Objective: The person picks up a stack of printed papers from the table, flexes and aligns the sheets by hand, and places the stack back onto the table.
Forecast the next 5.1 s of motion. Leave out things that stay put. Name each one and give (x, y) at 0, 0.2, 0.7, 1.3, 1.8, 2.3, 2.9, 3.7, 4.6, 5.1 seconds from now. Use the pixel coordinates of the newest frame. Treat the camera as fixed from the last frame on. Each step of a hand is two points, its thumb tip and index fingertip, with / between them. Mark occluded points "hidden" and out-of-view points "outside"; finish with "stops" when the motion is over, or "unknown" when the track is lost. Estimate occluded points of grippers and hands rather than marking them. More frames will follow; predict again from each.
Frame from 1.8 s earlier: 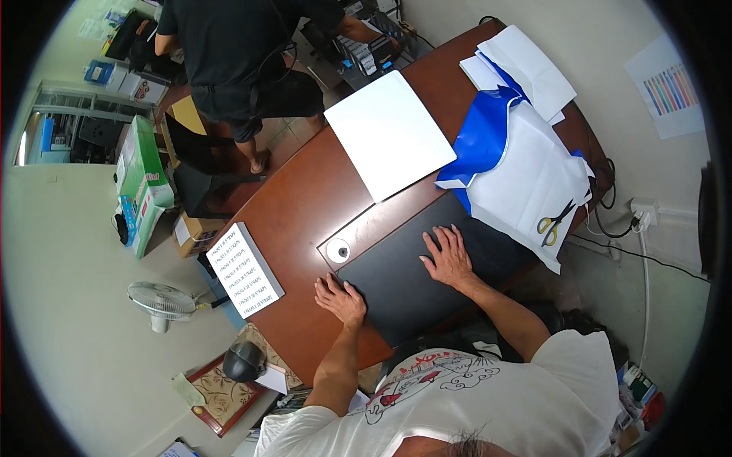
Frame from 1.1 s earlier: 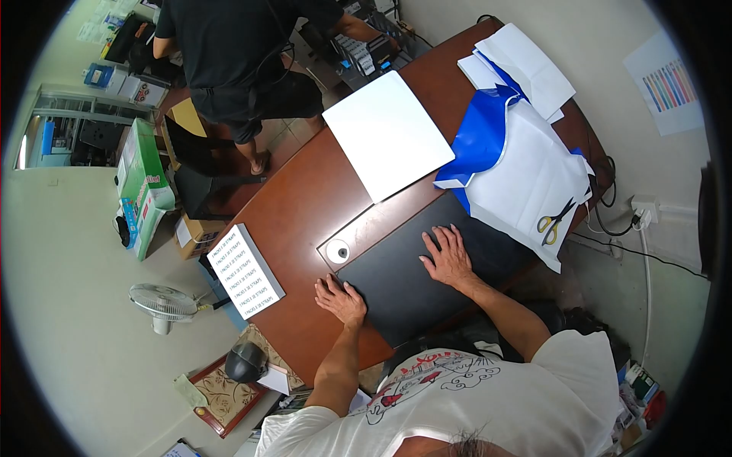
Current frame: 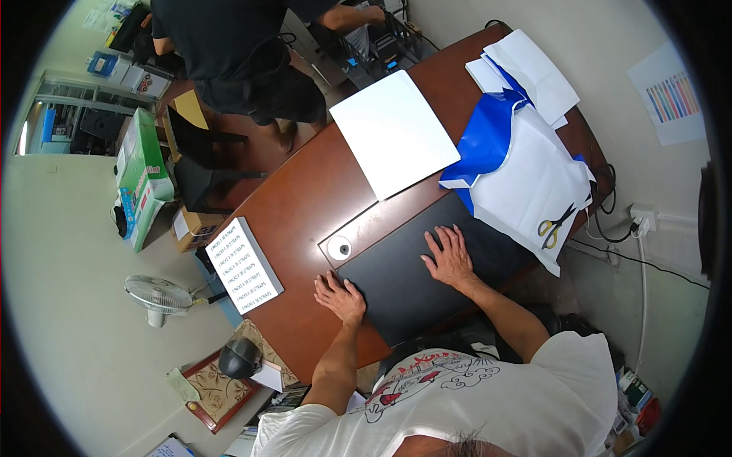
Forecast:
right hand: (426, 257)/(429, 234) (426, 257)/(429, 234) (425, 258)/(429, 234) (421, 272)/(425, 249) (405, 340)/(407, 322) (352, 422)/(342, 425) unknown

